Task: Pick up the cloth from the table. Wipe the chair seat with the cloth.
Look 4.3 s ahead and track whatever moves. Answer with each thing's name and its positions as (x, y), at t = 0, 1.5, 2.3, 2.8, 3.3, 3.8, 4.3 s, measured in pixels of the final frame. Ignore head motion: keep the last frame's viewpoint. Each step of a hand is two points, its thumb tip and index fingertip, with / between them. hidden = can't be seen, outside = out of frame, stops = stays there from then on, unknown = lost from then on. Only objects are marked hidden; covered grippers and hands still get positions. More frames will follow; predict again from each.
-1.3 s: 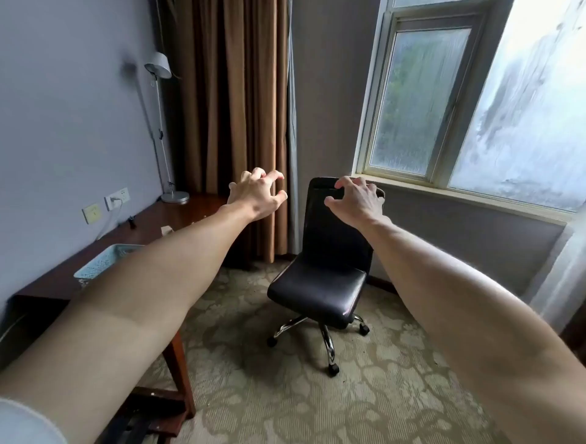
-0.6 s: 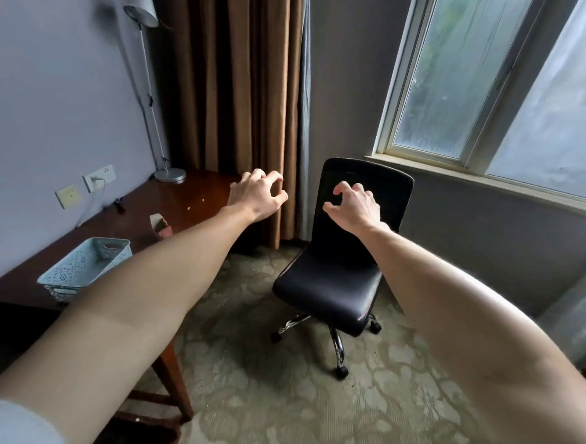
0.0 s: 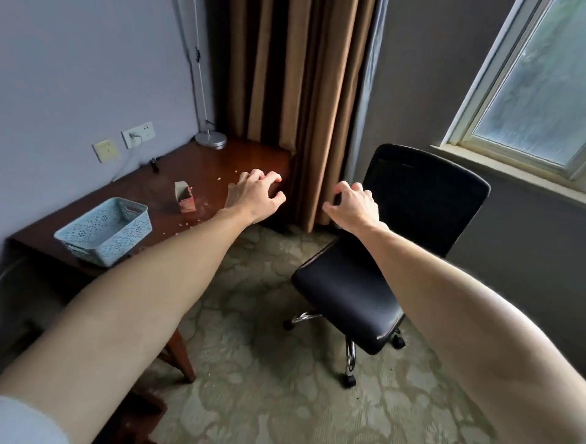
pink cloth: hidden (140, 247) (134, 251) (142, 261) (139, 246) (152, 223) (188, 215)
left hand: (282, 192)/(278, 179) (126, 246)/(119, 242) (121, 271)/(108, 271) (125, 272)/(111, 273) (133, 252)/(122, 250) (144, 225)/(139, 215) (182, 212)/(183, 216)
right hand: (325, 204)/(336, 192) (167, 240)/(164, 225) (140, 263)/(132, 257) (149, 272)/(145, 269) (149, 253)/(145, 250) (161, 231)/(158, 223) (193, 211)/(194, 214)

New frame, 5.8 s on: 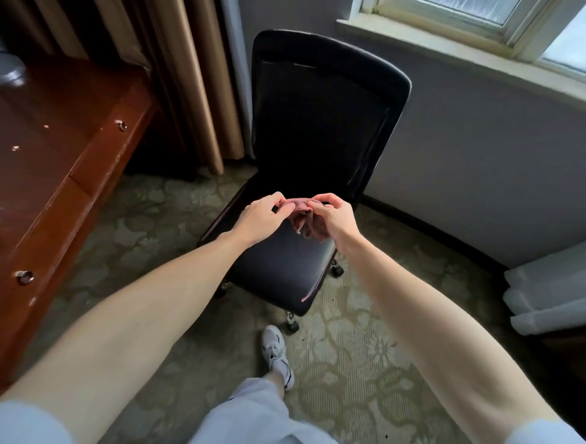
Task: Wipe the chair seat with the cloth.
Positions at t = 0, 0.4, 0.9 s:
pink cloth: (305, 217) (319, 191) (336, 188)
left hand: (292, 204)/(286, 213) (309, 180)/(300, 187) (327, 177)/(318, 189)
right hand: (309, 203)/(309, 203) (320, 180)/(320, 180) (334, 181)/(334, 180)

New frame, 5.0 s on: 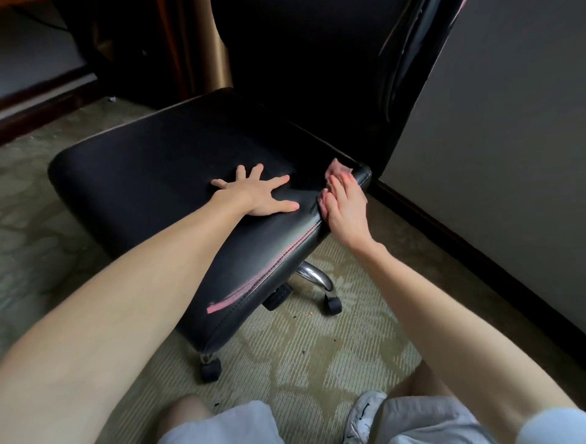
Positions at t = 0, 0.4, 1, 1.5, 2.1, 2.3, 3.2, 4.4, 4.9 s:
pink cloth: (333, 183) (332, 182) (340, 180) (325, 196) (303, 209) (302, 209) (282, 232) (263, 257) (296, 228)
black swivel chair: (220, 176) (221, 178) (222, 181) (220, 183) (223, 186) (222, 188) (217, 191) (215, 194) (219, 191)
left hand: (299, 205)/(286, 175) (299, 205)/(288, 175) (287, 218)/(279, 186) (282, 222)/(275, 189) (254, 232)/(253, 203) (250, 237)/(249, 207) (233, 241)/(240, 217) (229, 244)/(238, 221) (228, 235)/(236, 213)
right hand: (325, 193)/(328, 183) (332, 184)/(333, 171) (334, 184)/(338, 171) (325, 203)/(322, 183) (300, 216)/(300, 197) (285, 221)/(289, 204) (277, 245)/(283, 216) (236, 268)/(277, 236) (290, 238)/(301, 211)

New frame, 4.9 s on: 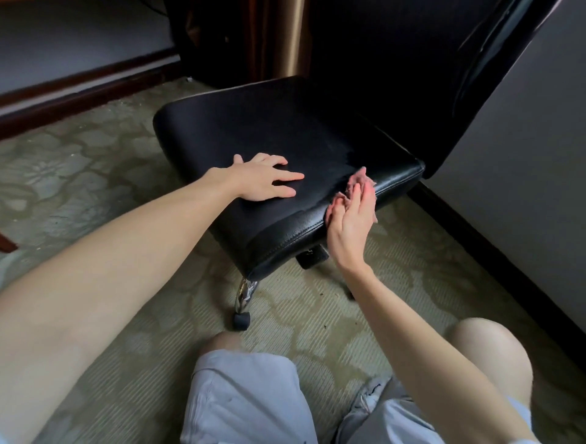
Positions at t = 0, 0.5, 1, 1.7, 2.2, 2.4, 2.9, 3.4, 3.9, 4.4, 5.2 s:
pink cloth: (353, 192) (358, 189) (384, 180) (378, 182) (389, 176) (394, 169) (402, 155) (407, 136) (398, 125) (380, 117) (348, 103)
black swivel chair: (288, 154) (293, 151) (294, 150) (293, 150) (294, 152) (292, 151) (290, 145) (303, 144) (306, 143) (300, 141) (296, 139)
left hand: (292, 190)/(299, 175) (326, 167)/(326, 152) (345, 171)/(344, 152) (349, 170)/(346, 152) (356, 167)/(351, 147) (356, 166)/(351, 147) (352, 155)/(355, 136) (320, 136)/(332, 113) (301, 115)/(314, 95) (298, 119)/(306, 99) (282, 117)/(291, 97)
right hand: (346, 199)/(359, 179) (357, 195)/(363, 175) (386, 186)/(389, 166) (373, 190)/(389, 172) (377, 176)/(405, 160) (386, 171)/(411, 156) (395, 156)/(412, 145) (400, 130)/(414, 131) (384, 120)/(407, 123) (359, 106)/(371, 106) (327, 99)/(330, 109)

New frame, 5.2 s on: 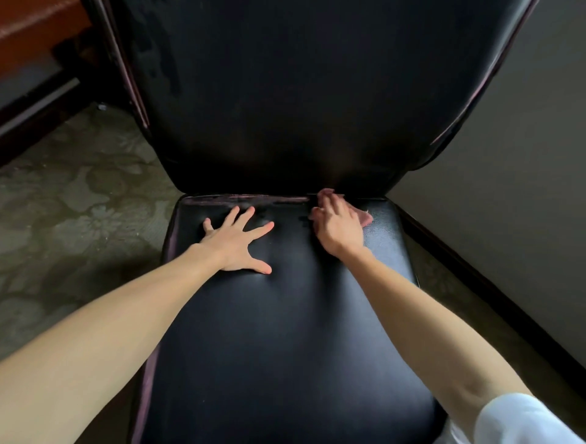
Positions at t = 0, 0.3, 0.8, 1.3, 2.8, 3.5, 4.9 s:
pink cloth: (342, 210) (359, 214) (363, 213) (308, 207) (286, 204) (277, 214) (212, 203)
left hand: (271, 270)/(271, 220) (272, 269)/(272, 219) (267, 266)/(265, 218) (254, 270)/(252, 227) (247, 270)/(239, 223) (250, 253)/(242, 217) (206, 216)/(208, 191)
right hand: (317, 215)/(318, 208) (327, 211)/(328, 209) (340, 217)/(346, 203) (283, 215)/(286, 199) (261, 210)/(263, 191) (278, 211)/(283, 190) (290, 221)/(302, 201)

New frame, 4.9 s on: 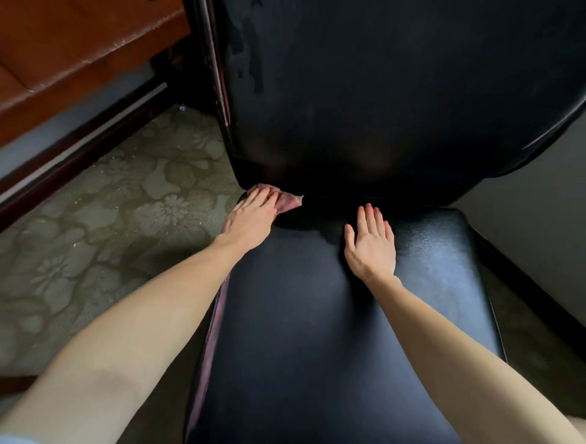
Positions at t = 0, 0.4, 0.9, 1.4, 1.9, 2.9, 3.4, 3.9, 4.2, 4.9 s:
pink cloth: (275, 200) (313, 201) (288, 205) (243, 227) (256, 211) (229, 268) (221, 294) (224, 310) (238, 372) (241, 380)
black swivel chair: (343, 275) (343, 275) (343, 275) (343, 275) (343, 275) (343, 275) (343, 275) (358, 290) (358, 289) (361, 293)
left hand: (269, 211)/(273, 188) (311, 210)/(318, 187) (282, 226)/(295, 201) (241, 246)/(247, 218) (254, 218)/(253, 200) (240, 281)/(243, 259) (228, 307)/(230, 283) (232, 317)/(224, 290) (247, 385)/(246, 350) (246, 392)/(248, 359)
right hand: (350, 225)/(365, 206) (351, 225)/(365, 205) (324, 227)/(338, 206) (322, 228)/(337, 207) (292, 244)/(306, 218) (271, 278)/(285, 246) (265, 318)/(274, 280) (273, 342)/(276, 304) (277, 339)/(275, 303) (279, 355)/(272, 320)

